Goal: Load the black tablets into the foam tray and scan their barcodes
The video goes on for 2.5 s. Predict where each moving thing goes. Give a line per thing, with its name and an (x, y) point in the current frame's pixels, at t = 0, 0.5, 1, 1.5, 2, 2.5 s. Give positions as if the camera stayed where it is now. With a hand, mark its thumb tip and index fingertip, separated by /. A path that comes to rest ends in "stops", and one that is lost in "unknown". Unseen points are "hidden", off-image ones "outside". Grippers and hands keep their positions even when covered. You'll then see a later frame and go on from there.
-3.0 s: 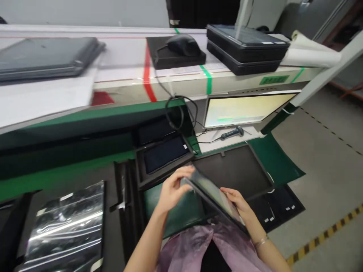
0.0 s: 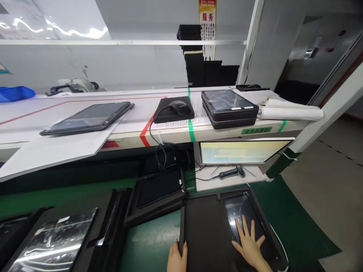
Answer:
black tablet: (242, 221) (250, 226) stops
black handheld barcode scanner: (233, 172) (233, 172) (233, 175) (280, 233) outside outside
right hand: (235, 241)/(234, 222) (232, 210)/(234, 204) (228, 165)/(229, 166) (265, 225)/(267, 228) outside outside

